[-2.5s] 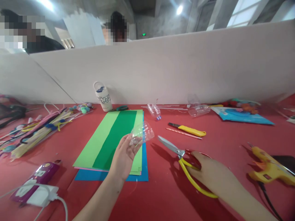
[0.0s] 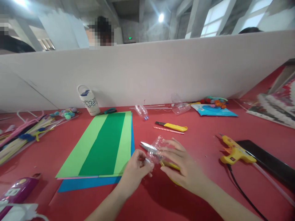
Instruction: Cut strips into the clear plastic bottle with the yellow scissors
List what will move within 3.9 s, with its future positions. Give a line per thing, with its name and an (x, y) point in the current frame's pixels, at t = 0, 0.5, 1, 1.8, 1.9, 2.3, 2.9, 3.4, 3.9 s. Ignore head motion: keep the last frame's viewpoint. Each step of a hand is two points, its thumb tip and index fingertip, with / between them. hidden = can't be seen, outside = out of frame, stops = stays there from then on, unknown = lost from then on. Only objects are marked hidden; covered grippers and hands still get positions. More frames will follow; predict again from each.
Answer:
clear plastic bottle top with white neck: (157, 150) (155, 149) (155, 149) (156, 148) (155, 146) (151, 145) (150, 162) (141, 163) (137, 166)
left hand: (155, 163)/(146, 161) (153, 164)/(146, 160) (153, 163)/(144, 161) (152, 160)/(144, 158) (151, 158)/(142, 156) (144, 153)/(141, 151) (140, 150)/(139, 149) (143, 154)/(143, 150) (143, 157)/(141, 151)
right hand: (163, 167)/(156, 157) (160, 157)/(158, 158) unknown

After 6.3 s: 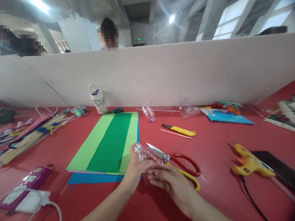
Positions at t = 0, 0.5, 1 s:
left hand: (153, 159)/(140, 145) (149, 161)/(144, 150) (148, 154)/(140, 146)

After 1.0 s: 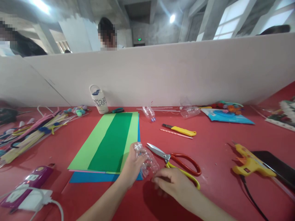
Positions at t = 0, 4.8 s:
clear plastic bottle top with white neck: (147, 160) (125, 141)
left hand: (149, 153)/(141, 146) (128, 139)/(120, 136)

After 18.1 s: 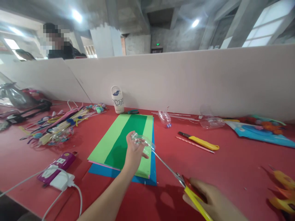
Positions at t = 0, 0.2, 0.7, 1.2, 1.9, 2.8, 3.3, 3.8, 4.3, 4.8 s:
clear plastic bottle top with white neck: (142, 143) (142, 141) (142, 141) (146, 143) (145, 144) (147, 146) (154, 148) (168, 162) (167, 162) (161, 161)
scissors with yellow and red handles: (183, 183) (186, 176) (178, 172) (178, 172) (178, 172) (178, 172) (182, 169) (205, 165) (196, 171) (196, 176)
bottle craft covered in colorful stars: (63, 137) (63, 137) (63, 137) (63, 137) hidden (178, 129) stops
left hand: (146, 143)/(136, 134) (145, 141)/(134, 132) (143, 141)/(136, 135) (148, 142)/(138, 134) (147, 143)/(138, 136) (152, 145)/(141, 137) (161, 150)/(147, 133) (175, 167)/(160, 142) (170, 168)/(160, 144) (163, 165)/(157, 144)
right hand: (182, 192)/(188, 198) (198, 186)/(191, 173) (151, 162)/(148, 164) (60, 145)/(61, 139) unknown

